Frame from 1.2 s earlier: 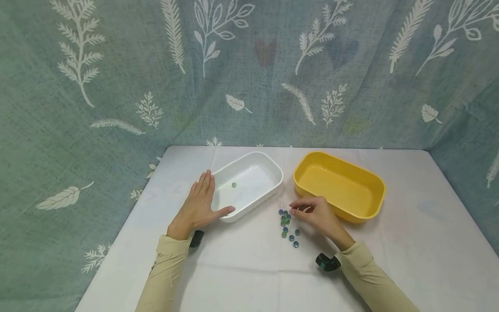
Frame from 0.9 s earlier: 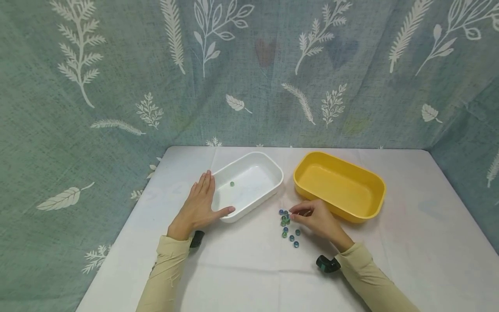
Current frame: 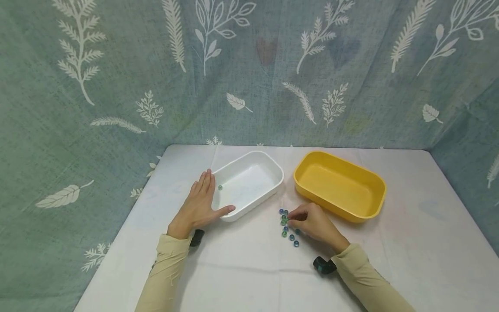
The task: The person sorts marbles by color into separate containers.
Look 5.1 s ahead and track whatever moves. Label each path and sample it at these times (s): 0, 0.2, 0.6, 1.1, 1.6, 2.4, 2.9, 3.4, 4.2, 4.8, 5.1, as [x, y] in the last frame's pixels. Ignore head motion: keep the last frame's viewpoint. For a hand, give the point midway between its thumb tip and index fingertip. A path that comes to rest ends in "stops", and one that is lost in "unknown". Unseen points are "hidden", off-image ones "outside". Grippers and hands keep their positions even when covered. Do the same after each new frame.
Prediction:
green glass marble: [288, 220] [289, 220] [288, 220] [288, 220] [292, 215] [293, 205] [290, 198] [283, 190] [273, 179] [264, 169] [262, 168]
right hand: [278, 221] [278, 222] [277, 222] [278, 222] [283, 216] [283, 207] [279, 199] [273, 192] [263, 180] [254, 172] [252, 169]

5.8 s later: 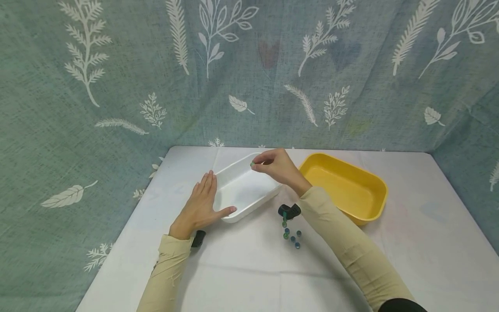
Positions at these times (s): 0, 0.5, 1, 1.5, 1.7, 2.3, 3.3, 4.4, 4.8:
green glass marble: [253, 165] [250, 165] [247, 168] [242, 185] [242, 185] [242, 185] hidden hidden hidden
right hand: [243, 165] [241, 166] [238, 169] [237, 171] [238, 171] [243, 170] [268, 191] [276, 214] [276, 218]

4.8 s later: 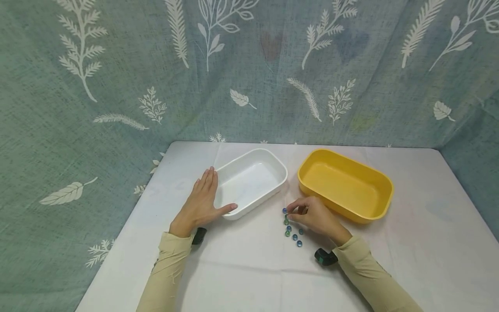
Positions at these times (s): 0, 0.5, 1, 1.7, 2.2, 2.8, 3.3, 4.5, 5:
green glass marble: [286, 218] [286, 218] [286, 218] [286, 218] [288, 214] [289, 207] [288, 198] [270, 177] [262, 170]
right hand: [278, 215] [278, 217] [277, 218] [276, 219] [277, 217] [279, 208] [278, 200] [261, 178] [252, 172]

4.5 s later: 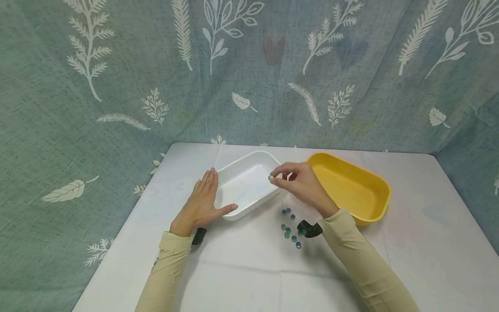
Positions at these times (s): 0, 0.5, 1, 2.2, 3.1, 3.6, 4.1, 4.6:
green glass marble: [271, 179] [263, 171] [256, 166] [248, 169] hidden hidden hidden hidden
right hand: [261, 180] [253, 173] [246, 168] [238, 170] [239, 171] [245, 173] [255, 186] [267, 201]

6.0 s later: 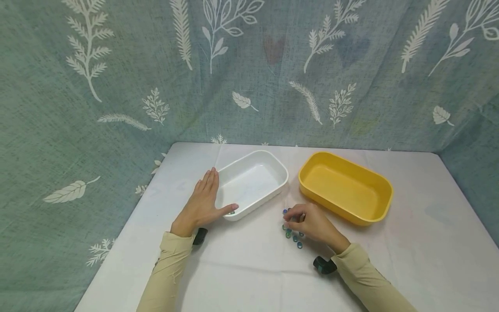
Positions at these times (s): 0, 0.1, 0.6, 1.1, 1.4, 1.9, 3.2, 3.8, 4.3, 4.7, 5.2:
green glass marble: [285, 227] [285, 227] [284, 226] [284, 223] [285, 216] [287, 198] [273, 175] [266, 169] [259, 167] [255, 170] [252, 172]
right hand: [275, 223] [275, 224] [273, 227] [274, 224] [276, 218] [277, 199] [263, 175] [255, 170] [250, 167] [244, 169] [242, 171]

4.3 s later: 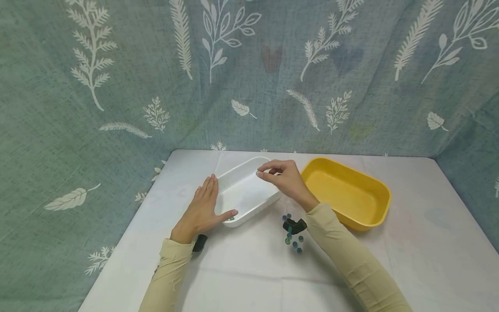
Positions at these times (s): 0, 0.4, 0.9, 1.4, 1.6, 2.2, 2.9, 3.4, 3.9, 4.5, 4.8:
green glass marble: [258, 173] [254, 176] [251, 178] [250, 180] [250, 188] hidden hidden hidden hidden hidden hidden
right hand: [249, 173] [244, 175] [241, 177] [239, 179] [240, 179] [244, 179] [262, 198] [273, 212] [275, 223] [277, 231] [277, 235]

